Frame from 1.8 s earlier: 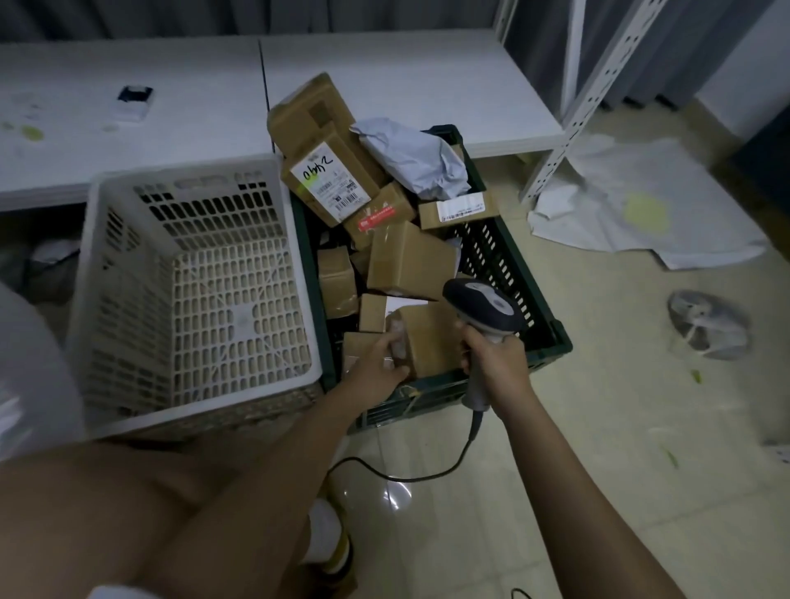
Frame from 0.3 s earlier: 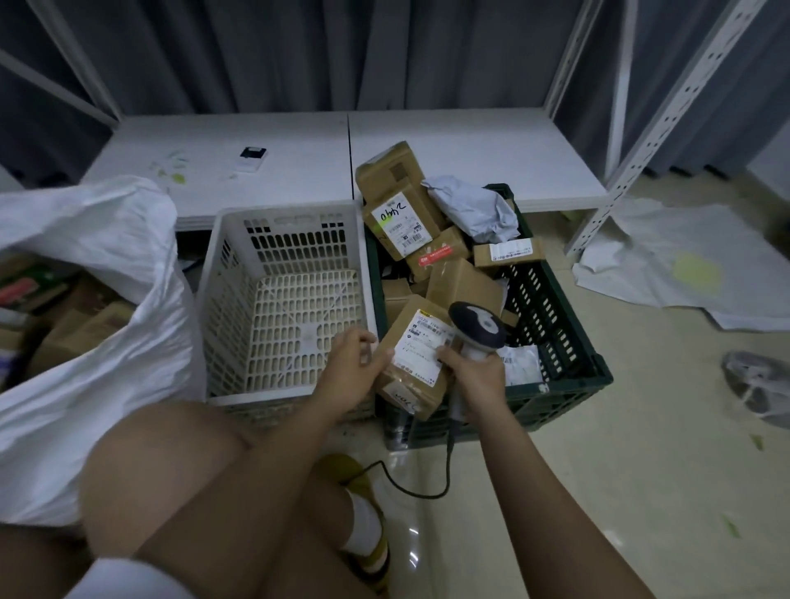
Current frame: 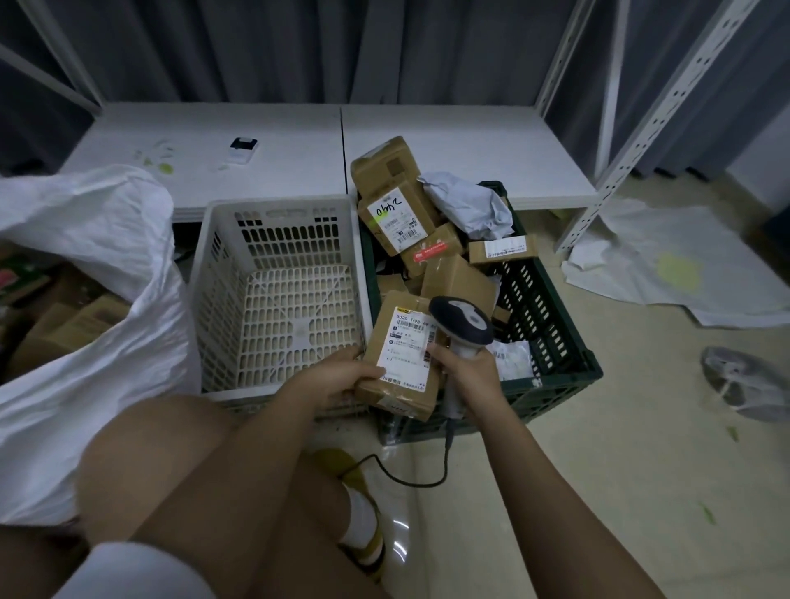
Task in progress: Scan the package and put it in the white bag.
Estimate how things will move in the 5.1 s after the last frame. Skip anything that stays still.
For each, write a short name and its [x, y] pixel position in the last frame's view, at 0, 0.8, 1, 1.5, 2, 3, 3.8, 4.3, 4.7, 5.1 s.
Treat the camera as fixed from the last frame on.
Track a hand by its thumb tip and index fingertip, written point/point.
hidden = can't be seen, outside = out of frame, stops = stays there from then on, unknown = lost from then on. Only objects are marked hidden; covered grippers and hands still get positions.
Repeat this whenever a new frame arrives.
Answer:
handheld barcode scanner: [462, 326] [437, 326] [437, 332] [442, 321] [316, 203] [459, 243] [444, 223] [461, 251] [448, 257] [429, 279]
cardboard box with yellow-logo label: [402, 354] [361, 295] [360, 295] [358, 292] [6, 86] hidden hidden hidden hidden hidden
cardboard box marked 2490: [396, 216] [396, 216] [396, 216] [396, 216] [396, 216] [396, 216] [397, 212] [384, 238] [376, 271] [348, 286]
left hand: [385, 372]/[376, 357] [363, 345]/[342, 309] [364, 345]/[344, 310] [364, 341]/[341, 306] [39, 203]/outside [336, 207]/[331, 192] [398, 215]/[375, 201] [371, 246]/[355, 244] [354, 274]/[334, 279] [335, 303]/[316, 292]
right hand: [429, 348]/[443, 338] [410, 352]/[421, 359] [410, 357]/[418, 346] [415, 350]/[426, 358] [282, 225]/[289, 235] [430, 248]/[435, 264] [425, 229]/[425, 242] [433, 253]/[451, 250] [409, 277]/[426, 272] [399, 298]/[407, 307]

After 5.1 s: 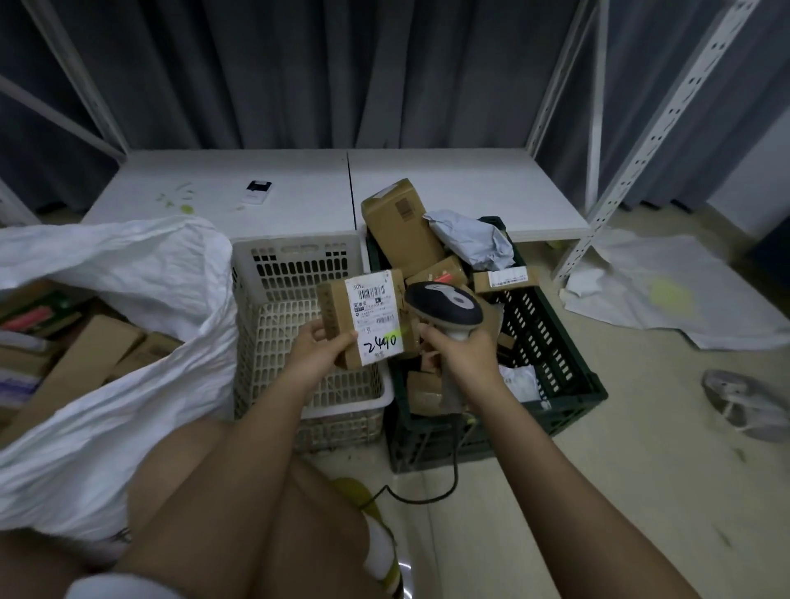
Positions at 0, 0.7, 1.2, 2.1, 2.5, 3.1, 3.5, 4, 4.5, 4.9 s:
handheld barcode scanner: [444, 310] [443, 338] [401, 274] [432, 272] [525, 328] [504, 328] [490, 326] [497, 324] [492, 325] [485, 323]
cardboard box marked 2490: [367, 317] [363, 317] [249, 218] hidden hidden hidden hidden hidden hidden hidden
small cardboard box with white and blue label: [402, 328] [402, 328] [402, 328] [402, 328] [402, 328] [405, 317] [404, 320] [405, 330] [412, 312] [425, 326]
left hand: [355, 333]/[336, 324] [353, 336]/[334, 324] [256, 270]/[203, 239] [242, 247]/[241, 223] [415, 335]/[410, 323] [420, 338]/[408, 316] [416, 322]/[406, 322] [401, 329]/[405, 332] [409, 311]/[407, 315] [400, 321]/[399, 322]
right hand: [418, 327]/[426, 335] [420, 359]/[432, 376] [369, 291]/[375, 295] [406, 282]/[410, 292] [499, 337]/[499, 347] [481, 338]/[481, 346] [470, 337]/[469, 344] [476, 333]/[475, 341] [471, 333]/[470, 344] [450, 319]/[464, 327]

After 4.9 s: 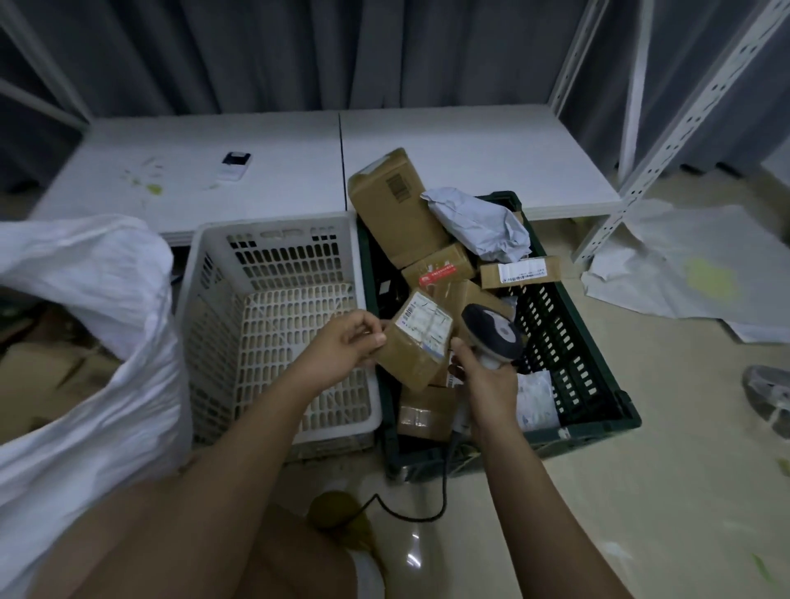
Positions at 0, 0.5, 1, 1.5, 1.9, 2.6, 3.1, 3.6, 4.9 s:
handheld barcode scanner: [490, 337] [434, 379] [431, 371] [441, 390] [450, 376] [263, 304] [320, 314] [546, 364] [556, 356]
small cardboard box with white and blue label: [415, 338] [379, 372] [369, 352] [378, 351] [375, 344] outside hidden hidden hidden
oblong cardboard box with wraparound label: [458, 374] [458, 374] [458, 374] [458, 374] [458, 374] [458, 374] [458, 374] [458, 374] [471, 348]
left hand: [383, 336]/[380, 339] [376, 397]/[363, 363] [347, 370]/[329, 345] [350, 375]/[325, 337] [347, 368]/[322, 330] outside outside [408, 352]/[405, 315] [448, 323]/[436, 309]
right hand: [445, 334]/[465, 339] [390, 402]/[401, 393] [407, 397]/[418, 397] [414, 424]/[433, 432] [418, 410]/[433, 422] [217, 328]/[226, 342] [279, 332]/[288, 355] [508, 372]/[509, 385] [517, 368]/[521, 375]

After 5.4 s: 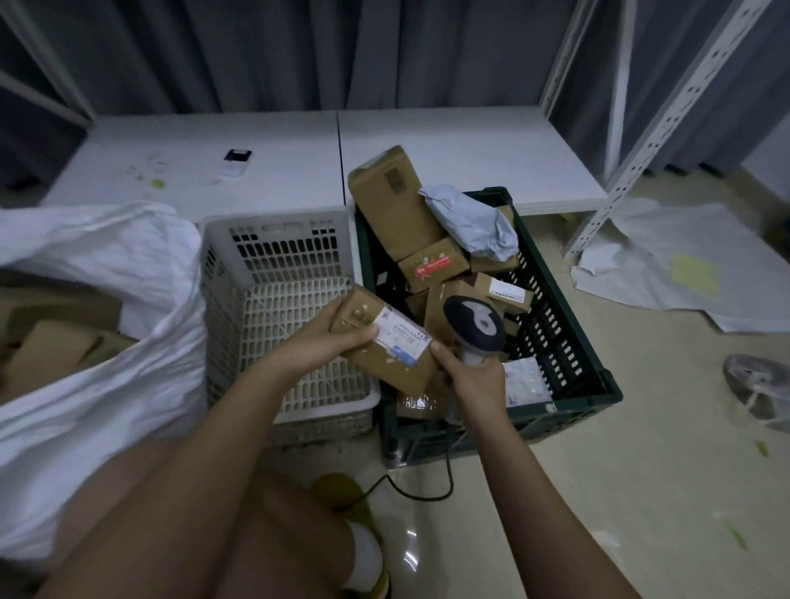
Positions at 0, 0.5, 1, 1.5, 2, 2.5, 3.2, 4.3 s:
handheld barcode scanner: [474, 329] [444, 332] [423, 357] [426, 394] [426, 355] [299, 235] [296, 259] [528, 332]
oblong cardboard box with wraparound label: [388, 340] [370, 338] [354, 341] [345, 365] [344, 344] outside hidden hidden
taped cardboard box marked 2-11: [422, 400] [422, 400] [422, 400] [422, 400] [422, 400] [422, 400] [422, 400] [444, 386]
left hand: [378, 324]/[363, 299] [353, 342]/[330, 304] [339, 311]/[307, 298] [342, 325]/[325, 296] [329, 307]/[308, 282] outside outside [436, 423]/[446, 369]
right hand: [434, 342]/[456, 341] [419, 358]/[430, 347] [430, 387]/[445, 378] [439, 418]/[449, 391] [431, 396]/[447, 393] [265, 265]/[285, 245] [260, 289]/[279, 278] [502, 343]/[502, 348]

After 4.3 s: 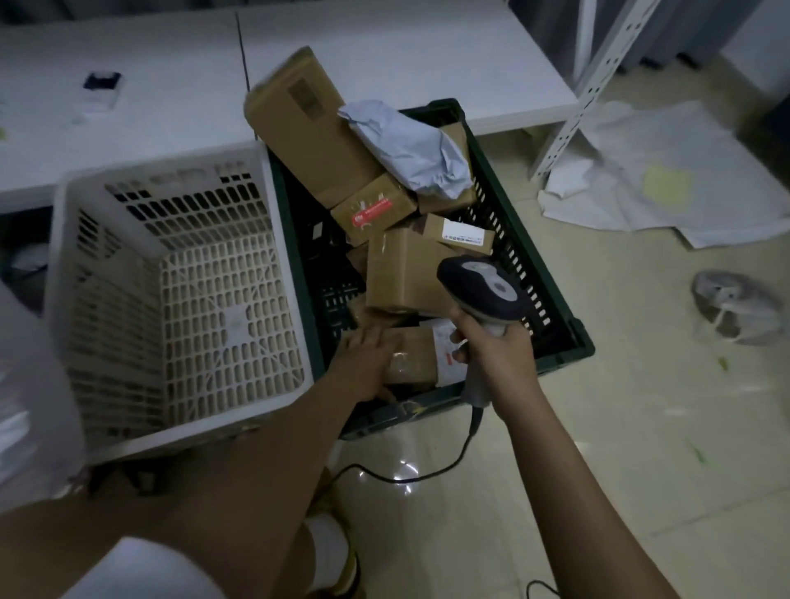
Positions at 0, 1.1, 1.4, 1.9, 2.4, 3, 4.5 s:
handheld barcode scanner: [484, 294] [369, 323] [406, 318] [341, 328] [364, 323] [349, 351] [145, 283]
taped cardboard box marked 2-11: [397, 356] [270, 349] [283, 341] [253, 345] [257, 336] [251, 319] hidden
left hand: [390, 400]/[398, 336] [317, 365]/[241, 316] [260, 340]/[276, 327] [288, 344]/[240, 319] [252, 334]/[239, 318] [256, 348]/[236, 314] unknown
right hand: [453, 311]/[453, 317] [318, 367]/[328, 357] [355, 338]/[379, 333] [296, 372]/[320, 342] [332, 355]/[337, 365] [310, 392]/[320, 400] [100, 322]/[102, 358]

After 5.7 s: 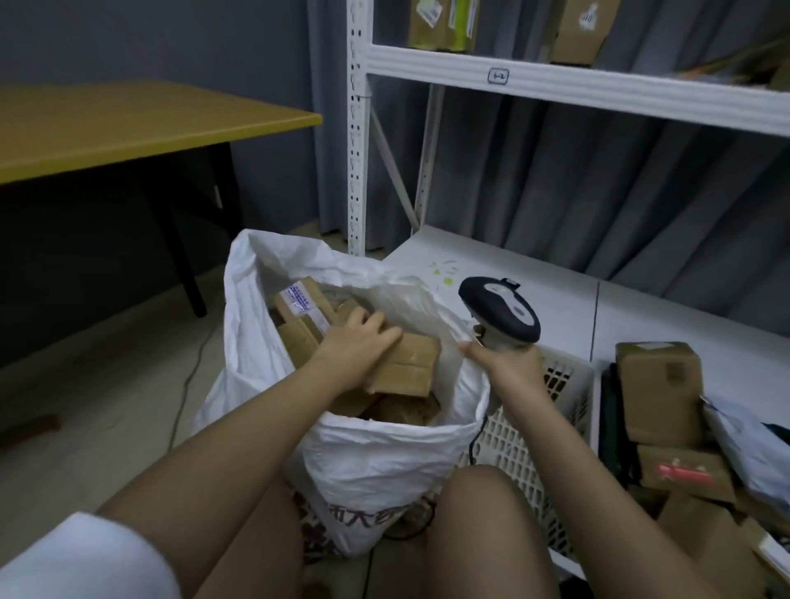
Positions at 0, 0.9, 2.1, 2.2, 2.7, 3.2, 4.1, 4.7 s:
handheld barcode scanner: [500, 315] [490, 197] outside outside outside outside outside [743, 579]
plain taped cardboard box: [706, 541] [706, 541] [706, 541] [706, 541] [746, 558] [712, 559] [693, 520] [639, 563]
large white woven bag: [352, 401] [316, 361] [364, 384] stops
left hand: [372, 379]/[395, 327] [135, 232]/[141, 247] [708, 419]/[720, 406] [740, 438]/[747, 426] [721, 514]/[722, 515] [719, 548]/[671, 505] [697, 541]/[632, 444] outside/[646, 545]
right hand: [459, 344]/[477, 325] [437, 232]/[453, 226] outside outside outside outside outside [697, 573]/[713, 572]

